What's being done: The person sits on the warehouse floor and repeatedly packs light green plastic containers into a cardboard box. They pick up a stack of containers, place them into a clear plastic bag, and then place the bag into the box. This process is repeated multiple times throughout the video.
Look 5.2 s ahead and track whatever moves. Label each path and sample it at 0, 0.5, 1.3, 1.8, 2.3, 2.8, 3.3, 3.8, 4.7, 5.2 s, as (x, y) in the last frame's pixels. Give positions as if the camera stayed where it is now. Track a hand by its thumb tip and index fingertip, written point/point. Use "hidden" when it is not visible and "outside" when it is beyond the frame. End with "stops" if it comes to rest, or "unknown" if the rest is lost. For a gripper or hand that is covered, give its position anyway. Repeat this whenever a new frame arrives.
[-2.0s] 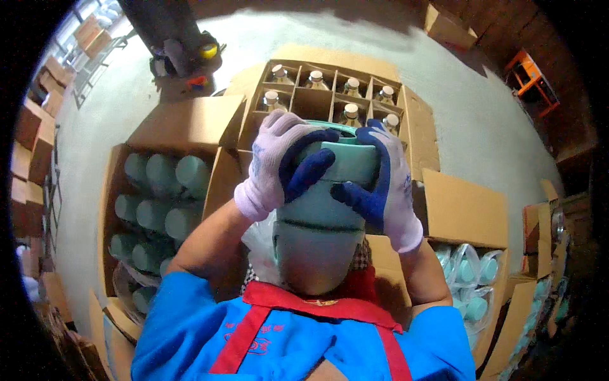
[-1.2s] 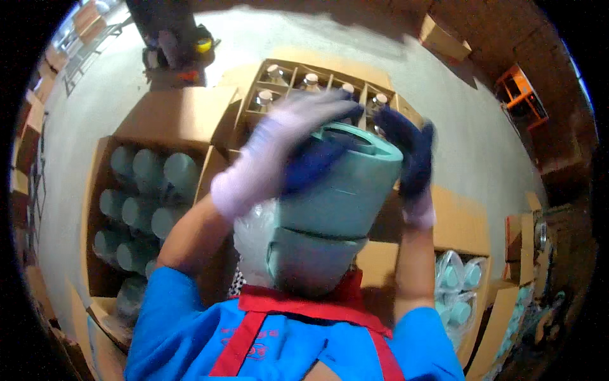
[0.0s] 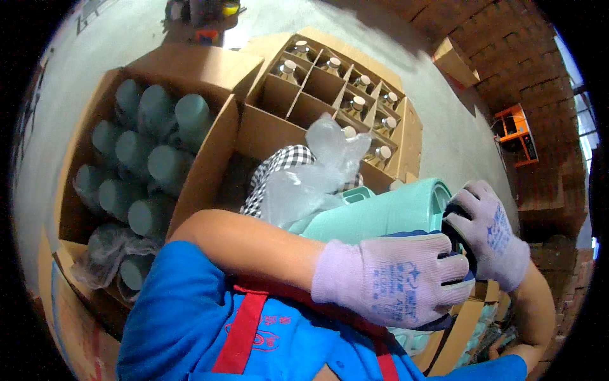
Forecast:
light green thermos shell: (376, 221) (377, 229) (371, 223) (368, 161) (331, 170) (295, 176) (257, 123) (77, 229) (85, 221) (85, 221)
green thermos base cap: (440, 210) (446, 214) (435, 208) (363, 166) (348, 132) hidden hidden hidden hidden hidden
clear plastic bag: (312, 176) (309, 190) (317, 150) (389, 101) (325, 139) (325, 134) (197, 106) (83, 212) (89, 220) (89, 220)
light green thermos shell: (92, 186) (92, 186) (92, 186) (92, 186) (92, 186) (92, 186) (92, 186) (92, 186) (76, 154) (349, 158)
clear plastic bag: hidden hidden hidden hidden hidden hidden (57, 253) (70, 215) (89, 179) (354, 127)
left hand: (417, 316)/(438, 301) (317, 156)/(336, 144) (311, 133)/(314, 138) (317, 93)/(319, 71) (257, 239)/(261, 223) (252, 177)/(262, 174) (200, 278)/(183, 257) (80, 235)/(67, 221) (62, 200)/(60, 186) (272, 132)/(273, 80)
right hand: (452, 252)/(447, 220) (465, 220)/(462, 200) (443, 209)/(439, 199) (403, 140)/(399, 133) (337, 201)/(340, 184) (341, 202)/(330, 185) (262, 182)/(249, 170) (134, 220)/(120, 213) (207, 170)/(187, 149) (389, 76)/(361, 67)

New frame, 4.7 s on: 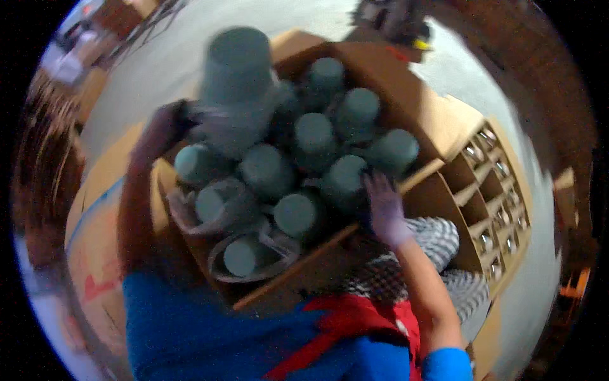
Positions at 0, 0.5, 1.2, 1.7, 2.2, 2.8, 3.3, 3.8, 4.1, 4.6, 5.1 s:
light green thermos shell: (238, 90) (484, 268) (468, 281) (475, 274) (473, 268) (453, 274) (453, 274) (453, 274) (453, 274) (463, 277) (461, 286)
clear plastic bag: (233, 124) (507, 253) (416, 289) hidden hidden (387, 261) stops
green thermos base cap: hidden (551, 222) (536, 271) (554, 242) (557, 222) (507, 227) (506, 228) (505, 229) (548, 220) (548, 250) (553, 251)
silver glass thermos liner: (475, 157) (475, 157) (475, 157) (475, 157) (475, 157) (475, 158) (549, 209) (515, 255) (515, 255) (519, 249) (523, 242)
left hand: (187, 123)/(191, 107) (493, 252)/(518, 214) (450, 287)/(459, 287) (540, 244)/(547, 243) (540, 228)/(550, 219) (479, 153)/(491, 150) (575, 195)/(581, 174) (537, 229)/(541, 230) (529, 221)/(545, 220) (540, 258)/(552, 246) (530, 279)/(550, 250)
right hand: (373, 206)/(366, 174) (550, 234)/(538, 212) (536, 285)/(534, 269) (528, 243)/(535, 227) (533, 231)/(535, 218) (517, 238)/(518, 234) (541, 241)/(547, 220) (503, 235)/(510, 223) (541, 219)/(539, 204) (551, 249)/(544, 229) (529, 278)/(552, 255)

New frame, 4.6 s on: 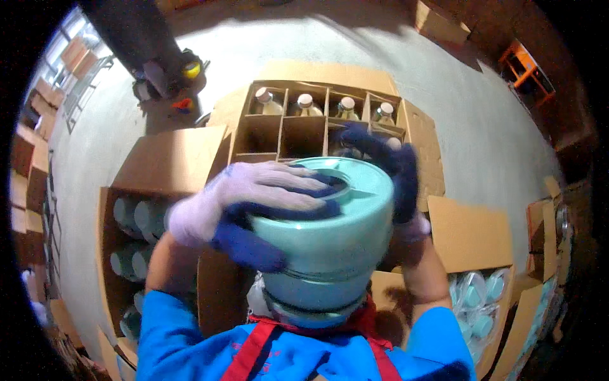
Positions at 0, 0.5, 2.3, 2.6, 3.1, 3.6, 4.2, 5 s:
light green thermos shell: (319, 267) (313, 284) (306, 271) (314, 277) (339, 342) (336, 374) (317, 344) (247, 292)
clear plastic bag: (257, 299) (257, 299) (257, 299) (257, 299) (257, 299) (257, 299) (324, 206) (215, 215)
green thermos base cap: (325, 195) (323, 198) (319, 204) (338, 210) (360, 343) outside (371, 325) (223, 279)
silver glass thermos liner: (316, 211) (319, 196) hidden hidden hidden hidden hidden hidden
left hand: (271, 258)/(313, 192) (314, 276)/(307, 209) (270, 210)/(282, 183) (307, 223)/(326, 190) (344, 355)/(360, 348) outside (350, 126)/(358, 129) (214, 283)/(197, 243)
right hand: (397, 136)/(354, 131) (348, 246)/(370, 172) (373, 170)/(345, 159) (393, 161)/(345, 164) (402, 288)/(372, 273) outside/(436, 377) (396, 118)/(362, 114) (414, 256)/(382, 234)

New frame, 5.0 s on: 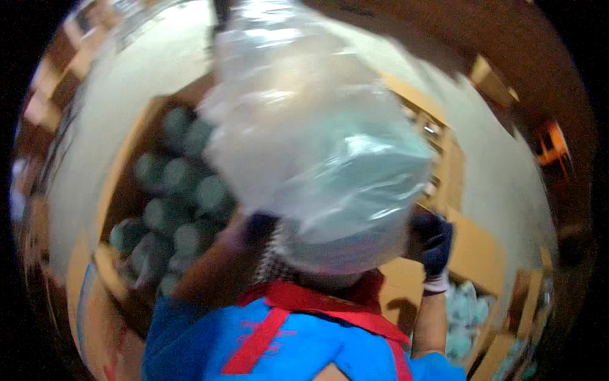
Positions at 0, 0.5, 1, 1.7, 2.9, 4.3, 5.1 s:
light green thermos shell: (347, 195) (247, 158) (121, 211) (144, 189) stops
clear plastic bag: (309, 143) (249, 129) (132, 228) (133, 190) stops
green thermos base cap: (371, 157) (175, 76) hidden hidden hidden hidden hidden
light green thermos shell: (165, 215) (165, 215) (165, 215) (194, 210) (409, 234) (408, 179) (385, 216)
clear plastic bag: hidden hidden hidden hidden (368, 133) (307, 220) (307, 220)
green thermos base cap: hidden hidden hidden hidden (439, 180) (428, 140) (403, 151)
left hand: (298, 189)/(299, 150) (216, 227)/(199, 197) (104, 193)/(109, 183) (176, 225)/(177, 222) (375, 190)/(386, 185) (420, 130)/(432, 90) (367, 77)/(379, 66)
right hand: (458, 222)/(439, 202) (333, 189)/(308, 181) (131, 228)/(126, 220) (345, 198)/(335, 190) (474, 189)/(466, 170) (453, 153)/(449, 144) (433, 161)/(431, 158)

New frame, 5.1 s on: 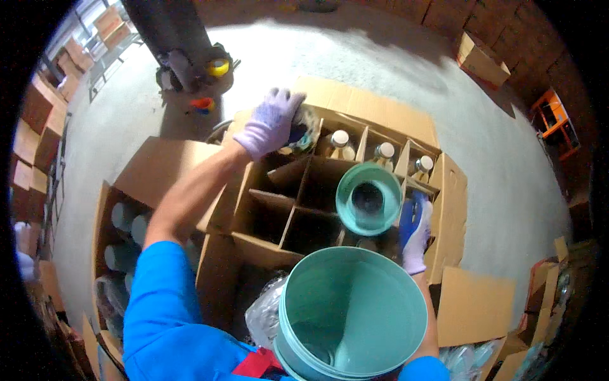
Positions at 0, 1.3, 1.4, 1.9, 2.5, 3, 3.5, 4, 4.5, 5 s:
light green thermos shell: (347, 319) (347, 319) (347, 319) (347, 319) (307, 338) (321, 328) (322, 338) outside outside outside
clear plastic bag: (266, 310) (266, 310) (266, 310) (266, 310) (266, 310) (266, 310) (266, 310) (266, 310) (285, 356) (370, 233)
green thermos base cap: (368, 199) (381, 173) (448, 202) (423, 285) (344, 330) (342, 365) (332, 368) outside outside outside
silver glass thermos liner: (297, 131) (326, 341) (326, 341) (326, 341) (346, 310) hidden hidden hidden hidden hidden
left hand: (289, 117)/(302, 95) (364, 198)/(375, 161) (347, 218)/(390, 210) (341, 339)/(427, 325) outside/(342, 375) outside/(334, 368) outside unknown
right hand: (411, 205)/(408, 198) (398, 147)/(370, 132) (479, 172)/(437, 145) (447, 277)/(419, 230) (354, 374)/(395, 351) (423, 373)/(414, 315) (435, 299)/(365, 296) outside outside (427, 241)/(420, 209)

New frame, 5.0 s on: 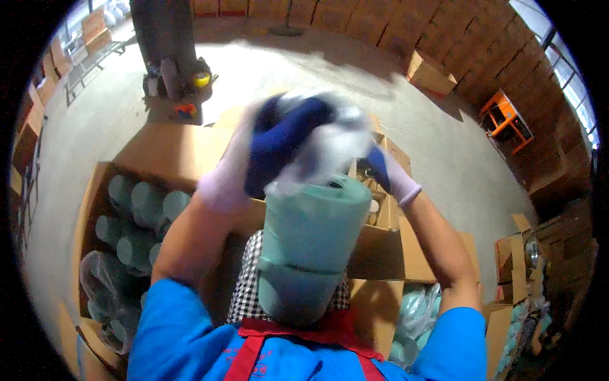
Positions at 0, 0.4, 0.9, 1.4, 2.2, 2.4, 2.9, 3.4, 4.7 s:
light green thermos shell: (309, 250) (309, 250) (309, 250) (304, 249) (111, 333) outside (92, 276) (110, 302) (110, 302)
clear plastic bag: (324, 143) (289, 166) (291, 138) (303, 181) (133, 291) (122, 337) (117, 285) (113, 290) (113, 290)
green thermos base cap: (324, 192) (324, 192) (324, 192) (315, 202) (56, 298) hidden hidden hidden hidden
light green thermos shell: (157, 308) (157, 308) (157, 308) (157, 308) (157, 308) (157, 308) (157, 308) (157, 308) (313, 253)
left hand: (310, 115)/(323, 120) (289, 143)/(299, 139) (262, 107)/(274, 118) (233, 319)/(250, 304) (135, 356)/(104, 334) (94, 352)/(85, 331) (79, 266)/(85, 261) (140, 320)/(144, 312) (298, 171)/(305, 164)
right hand: (359, 148)/(353, 139) (333, 152)/(315, 143) (327, 141)/(316, 135) (342, 280)/(332, 275) (159, 298)/(150, 284) (134, 353)/(122, 332) (128, 282)/(118, 303) (188, 294)/(180, 289) (321, 172)/(298, 171)

